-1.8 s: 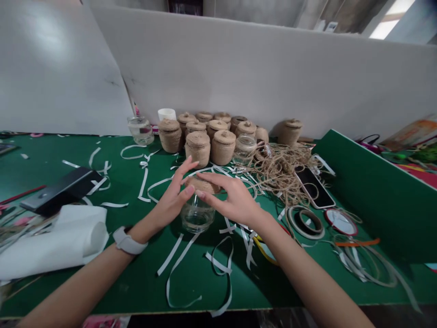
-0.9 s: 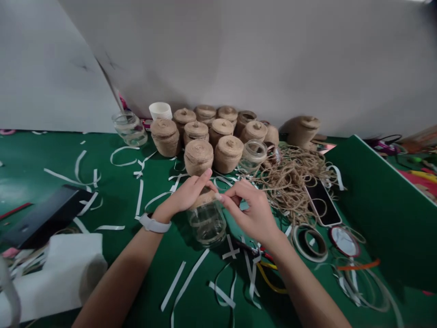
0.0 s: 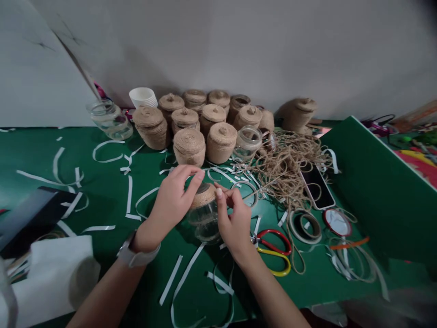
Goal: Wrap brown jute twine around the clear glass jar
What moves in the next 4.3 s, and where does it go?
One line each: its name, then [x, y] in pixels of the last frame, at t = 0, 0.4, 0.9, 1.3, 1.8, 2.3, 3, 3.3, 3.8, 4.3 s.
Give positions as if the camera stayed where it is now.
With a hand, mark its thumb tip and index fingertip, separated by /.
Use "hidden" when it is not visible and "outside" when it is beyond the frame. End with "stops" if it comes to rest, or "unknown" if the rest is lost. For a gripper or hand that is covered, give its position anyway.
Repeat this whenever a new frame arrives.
clear glass jar partly wrapped in twine: [205, 214] [200, 229] [196, 227] [195, 225] [208, 229] [202, 230] [202, 226] [198, 219] [203, 221] [201, 218]
left hand: [203, 172]/[205, 175] [211, 215]/[205, 195] [196, 204]/[190, 181] [202, 228]/[191, 199] [204, 232]/[210, 202] [202, 227]/[200, 200] [203, 230]/[205, 203] [193, 218]/[188, 194] [211, 224]/[203, 194] [197, 222]/[200, 194]
right hand: [219, 192]/[220, 203] [210, 204]/[212, 211] [206, 197]/[210, 209] [210, 202]/[209, 209] [219, 208]/[221, 216] [217, 206]/[221, 215] [210, 204]/[214, 214] [215, 202]/[216, 210] [213, 203]/[215, 212] [216, 201]/[218, 213]

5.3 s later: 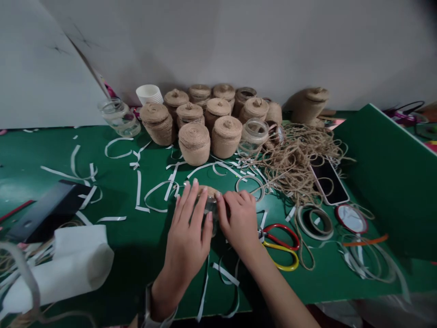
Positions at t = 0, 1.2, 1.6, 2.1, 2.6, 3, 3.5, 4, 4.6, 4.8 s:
left hand: [208, 215]/[208, 188] [214, 219]/[210, 188] [205, 214]/[191, 189] [212, 215]/[205, 186] [216, 218]/[204, 185] [204, 213]/[196, 186] [208, 215]/[204, 186] [213, 220]/[212, 189] [214, 221]/[205, 188] [216, 215]/[215, 186]
right hand: [219, 197]/[219, 208] [224, 193]/[226, 203] [225, 192]/[226, 203] [224, 191]/[228, 201] [220, 192]/[222, 202] [218, 191]/[220, 202] [212, 188]/[217, 200] [212, 192]/[216, 200] [218, 192]/[223, 202] [223, 192]/[226, 202]

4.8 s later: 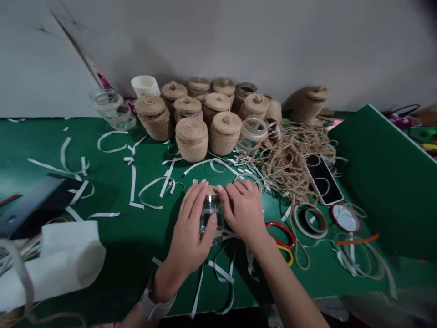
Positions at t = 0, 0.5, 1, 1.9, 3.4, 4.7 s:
clear glass jar partly wrapped in twine: [211, 214] [212, 214] [209, 214] [204, 213] [199, 226] [196, 221]
left hand: [213, 213]/[212, 183] [214, 213]/[216, 187] [211, 210]/[218, 189] [198, 212]/[203, 190] [190, 198]/[195, 185] [197, 226]/[189, 194]
right hand: [220, 189]/[223, 200] [217, 190]/[221, 198] [302, 133]/[311, 137] unknown

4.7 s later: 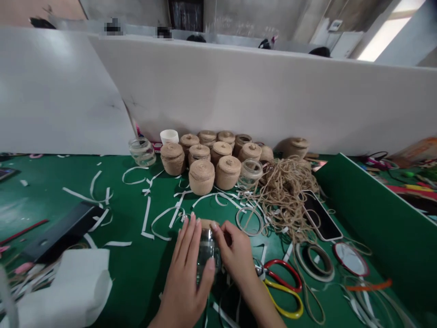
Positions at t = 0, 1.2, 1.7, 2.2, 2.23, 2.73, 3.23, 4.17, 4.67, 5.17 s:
clear glass jar partly wrapped in twine: [207, 251] [212, 245] [210, 240] [210, 244] [210, 244] [212, 242] [212, 239] [216, 241] [211, 244] [211, 241]
tangled brown jute twine: [287, 191] [287, 191] [287, 191] [287, 191] [287, 191] [287, 191] [287, 191] [290, 180] [284, 187] [284, 185]
left hand: [208, 256]/[202, 223] [218, 254]/[209, 217] [213, 250]/[213, 216] [208, 243]/[200, 214] [210, 245]/[203, 214] [210, 240]/[201, 212] [212, 240]/[212, 213] [216, 242]/[220, 218] [210, 241]/[213, 218] [209, 243]/[212, 221]
right hand: [214, 225]/[220, 244] [223, 226]/[224, 238] [223, 226]/[222, 238] [222, 224]/[223, 237] [222, 225]/[223, 237] [222, 221]/[225, 232] [228, 220]/[227, 230] [294, 129]/[294, 133] [278, 158]/[272, 143] [238, 203]/[231, 196]

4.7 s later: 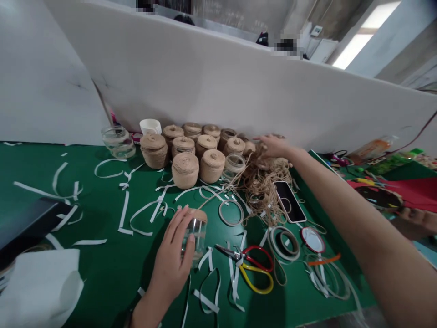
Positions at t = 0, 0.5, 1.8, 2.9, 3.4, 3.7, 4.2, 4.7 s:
clear glass jar partly wrapped in twine: [193, 236] [193, 232] [191, 235] [188, 237] [198, 236] [195, 236] [202, 240] [197, 241]
tangled brown jute twine: [264, 180] [260, 178] [264, 189] stops
left hand: [192, 233]/[195, 211] [191, 235]/[195, 214] [195, 228]/[196, 208] [193, 235]/[182, 210] [201, 230]/[199, 201] [193, 229]/[187, 203] [193, 232]/[192, 208] [190, 208]/[192, 194]
right hand: [259, 153]/[255, 139] [220, 196]/[214, 189] [202, 215]/[203, 223] [200, 215]/[202, 226] [201, 211]/[204, 219] [206, 212]/[208, 222] [210, 220]/[211, 229] [203, 216]/[205, 222]

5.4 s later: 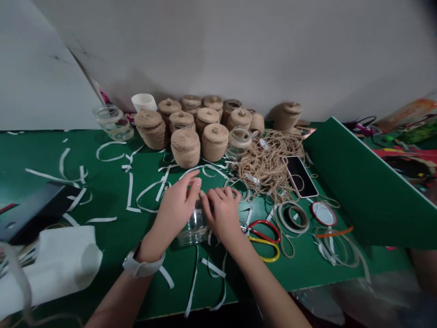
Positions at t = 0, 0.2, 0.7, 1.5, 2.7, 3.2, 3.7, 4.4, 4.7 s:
clear glass jar partly wrapped in twine: [193, 220] [190, 221] [201, 219] [206, 220] stops
tangled brown jute twine: [269, 163] [269, 163] [269, 163] [267, 165] [270, 162] hidden hidden [278, 155] [278, 155]
left hand: [198, 181]/[200, 177] [200, 184]/[201, 196] [204, 186]/[209, 188] [201, 188]/[209, 192] [219, 193]/[217, 201] [212, 193]/[211, 200] [213, 194]/[213, 201] [217, 197]/[220, 195] [198, 186]/[214, 195]
right hand: [204, 195]/[205, 203] [198, 195]/[204, 202] [213, 196]/[215, 208] [220, 196]/[221, 206] [270, 170]/[273, 175] unknown

